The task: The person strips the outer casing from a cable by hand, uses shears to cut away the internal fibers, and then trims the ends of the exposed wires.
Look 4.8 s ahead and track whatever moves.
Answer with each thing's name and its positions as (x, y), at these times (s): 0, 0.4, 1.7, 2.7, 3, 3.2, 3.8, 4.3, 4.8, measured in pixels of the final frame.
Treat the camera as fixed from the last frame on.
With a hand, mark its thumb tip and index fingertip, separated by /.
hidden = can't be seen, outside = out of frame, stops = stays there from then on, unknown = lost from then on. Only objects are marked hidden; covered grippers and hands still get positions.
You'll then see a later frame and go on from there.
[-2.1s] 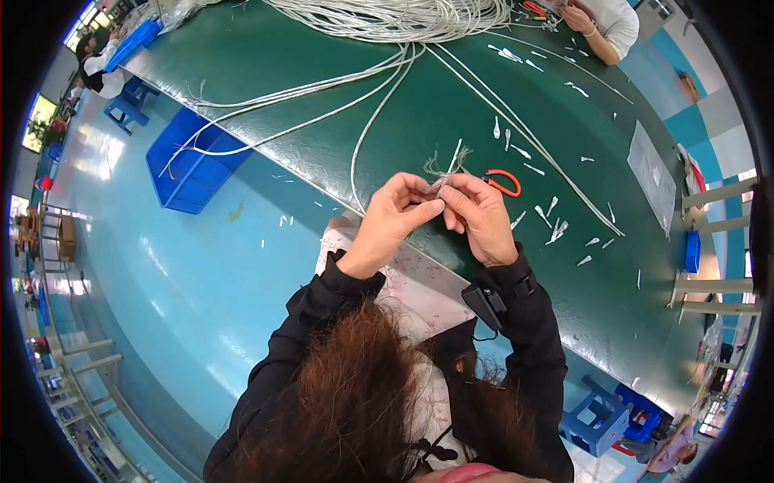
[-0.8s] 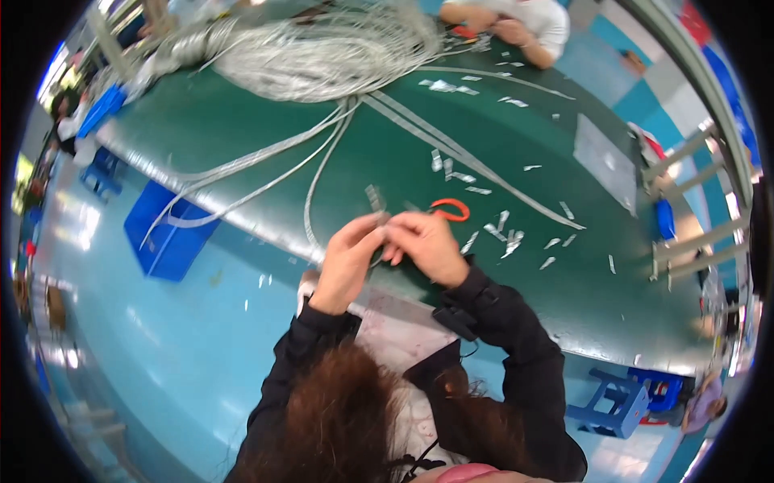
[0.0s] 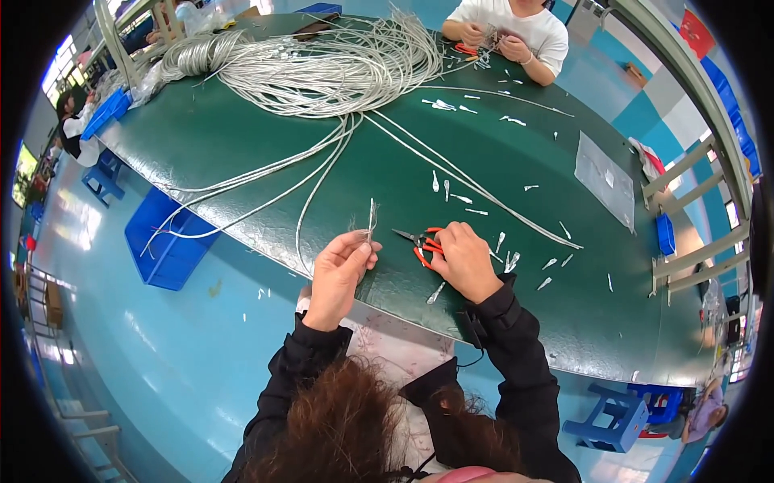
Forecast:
silver cable with stripped end: (299, 235) (293, 239) (289, 250) (283, 250) (282, 251) (284, 250) (286, 245) (288, 237) (291, 233)
orange-handled shears: (424, 243) (427, 231) (429, 242) (425, 244) (419, 256) (419, 253) (417, 256) (411, 256) (408, 257)
left hand: (366, 248)/(368, 235) (359, 242)/(362, 231) (371, 259)/(377, 252) (372, 261)/(375, 253) (373, 262)/(377, 258) (375, 260)/(374, 249) (377, 259)/(373, 251) (376, 257)/(379, 244) (376, 255)/(381, 242)
right hand: (439, 253)/(442, 241) (438, 243)/(438, 221) (432, 257)/(426, 230) (426, 261)/(423, 233) (419, 269)/(417, 242) (419, 265)/(417, 239) (410, 264)/(420, 240) stops

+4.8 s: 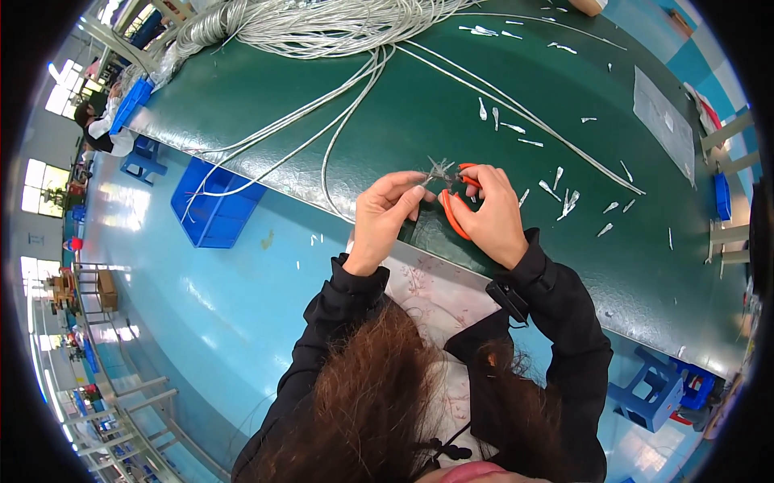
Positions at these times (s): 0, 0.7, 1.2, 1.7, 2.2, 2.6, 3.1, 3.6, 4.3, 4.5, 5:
silver cable with stripped end: (324, 175) (324, 174) (309, 167) (304, 182) (302, 188) (306, 183) (304, 183) (310, 183) (329, 184) (329, 183) (317, 185)
orange-handled shears: (456, 193) (455, 193) (462, 197) (468, 214) (458, 223) (456, 226) (462, 209) (501, 169) stops
left hand: (420, 192)/(424, 177) (427, 197)/(429, 182) (422, 198)/(428, 189) (425, 218)/(433, 212) (414, 238)/(424, 236) (406, 220)/(416, 218) (396, 219)/(411, 216) (403, 221)/(420, 218) (411, 241)/(426, 240) (409, 218)/(419, 219) (409, 204)/(423, 200)
right hand: (453, 199)/(465, 177) (453, 194)/(465, 176) (449, 202)/(449, 202) (455, 215)/(453, 225) (448, 222)/(447, 238) (443, 225)/(447, 237) (449, 208)/(448, 226) (510, 167)/(518, 148) (435, 234)/(431, 248) (433, 227)/(429, 243) (465, 183)/(464, 172)

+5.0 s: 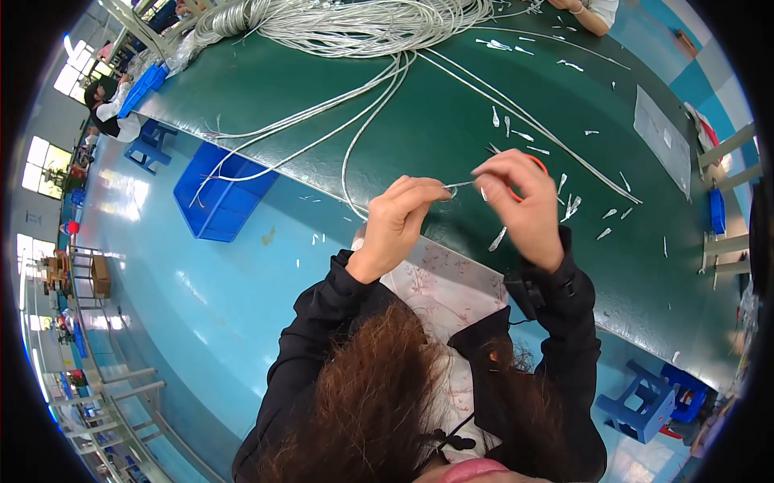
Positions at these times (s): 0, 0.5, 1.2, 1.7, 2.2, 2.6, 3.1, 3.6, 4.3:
left hand: (429, 197)/(443, 194) (435, 195)/(441, 176) (446, 205)/(438, 173) (453, 211)/(448, 179) (452, 213)/(453, 178) (447, 193)/(446, 186) (430, 183)/(426, 184) (421, 165)/(416, 166) (427, 172)/(434, 180)
right hand: (484, 180)/(483, 171) (457, 204)/(458, 194) (483, 191)/(482, 178) (461, 188)/(456, 190) (459, 199)/(460, 194) (452, 202)/(454, 197) (453, 199)/(457, 195) (482, 173)/(484, 158) (459, 193)/(454, 198)

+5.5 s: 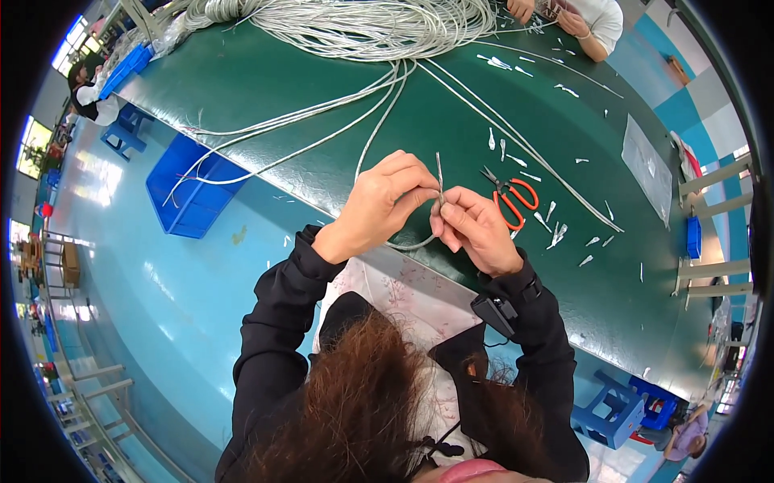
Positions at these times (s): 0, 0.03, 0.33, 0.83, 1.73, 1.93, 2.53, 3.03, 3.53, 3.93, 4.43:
left hand: (427, 193)/(432, 187) (428, 192)/(432, 187) (432, 195)/(433, 192) (438, 191)/(440, 187) (394, 229)/(397, 239) (384, 195)/(382, 188) (423, 212)/(425, 210) (409, 206)/(415, 204) (420, 207)/(411, 207) (423, 223)/(418, 212) (438, 227)/(435, 218)
right hand: (445, 207)/(436, 210) (445, 207)/(436, 210) (448, 204)/(438, 207) (451, 200)/(441, 202) (436, 225)/(436, 215) (447, 205)/(445, 210) (443, 212)/(439, 216) (430, 224)/(426, 230) (424, 223)/(429, 219) (431, 216)/(432, 217) (455, 200)/(453, 197)

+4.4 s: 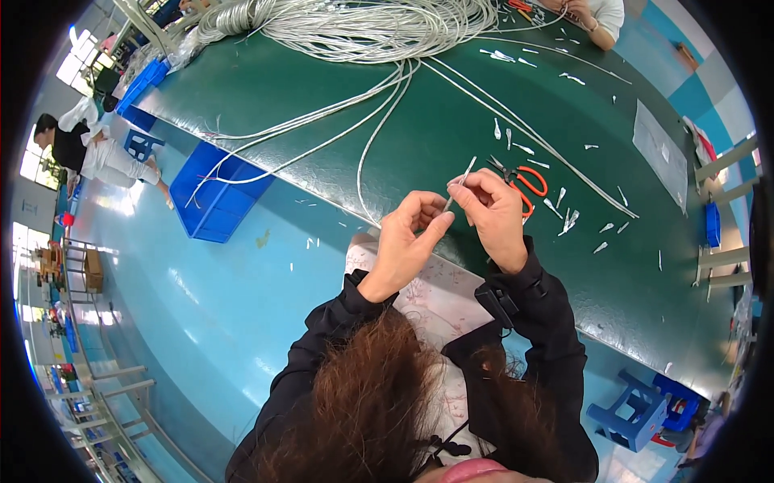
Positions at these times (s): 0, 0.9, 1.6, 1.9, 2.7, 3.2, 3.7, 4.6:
orange-handled shears: (519, 182) (519, 179) (496, 189) (475, 234) (476, 221) (496, 208) (482, 222) (482, 219)
left hand: (445, 215)/(442, 206) (438, 189)/(443, 161) (430, 193)/(440, 178) (435, 194)/(446, 179) (427, 195)/(438, 182) (432, 199)/(442, 188) (445, 209)/(449, 194) (448, 209)/(448, 194)
right hand: (459, 188)/(457, 185) (524, 189)/(525, 177) (513, 194)/(509, 194) (496, 213)/(494, 206) (491, 231)/(493, 219) (490, 217)/(494, 196) (478, 228)/(474, 211) (477, 226)/(465, 213)

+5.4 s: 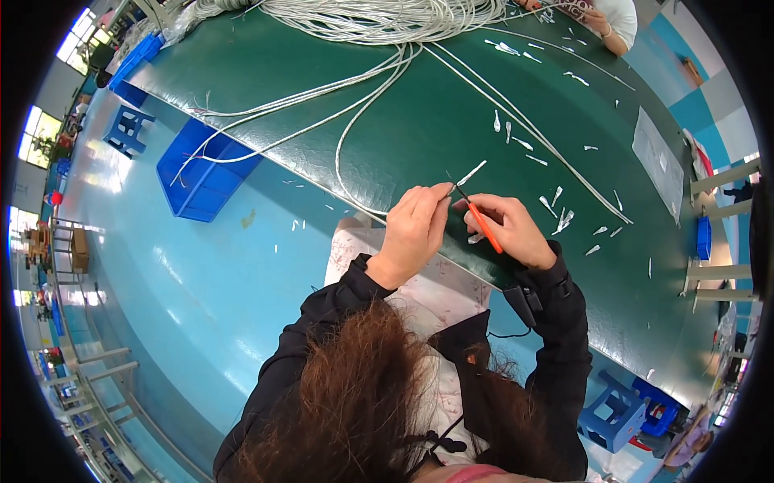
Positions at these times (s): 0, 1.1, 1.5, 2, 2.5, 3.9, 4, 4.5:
silver cable with stripped end: (337, 163) (355, 142) (388, 133) (365, 143) (367, 143) (354, 166) (353, 168) (352, 174)
orange-handled shears: (478, 216) (461, 219) (462, 198) (474, 178) stops
left hand: (444, 203)/(445, 188) (426, 196)/(433, 188) (418, 194)/(425, 186) (448, 212)/(452, 204) (453, 213)/(456, 205) (454, 212)/(459, 187) (457, 221)/(468, 200) (447, 219)/(446, 218)
right hand: (467, 219)/(463, 207) (453, 220)/(452, 214) (464, 206)/(466, 192) (466, 205)/(466, 200) (471, 203)/(464, 195) (474, 213)/(460, 210) (466, 226)/(451, 226) (453, 228)/(442, 229)

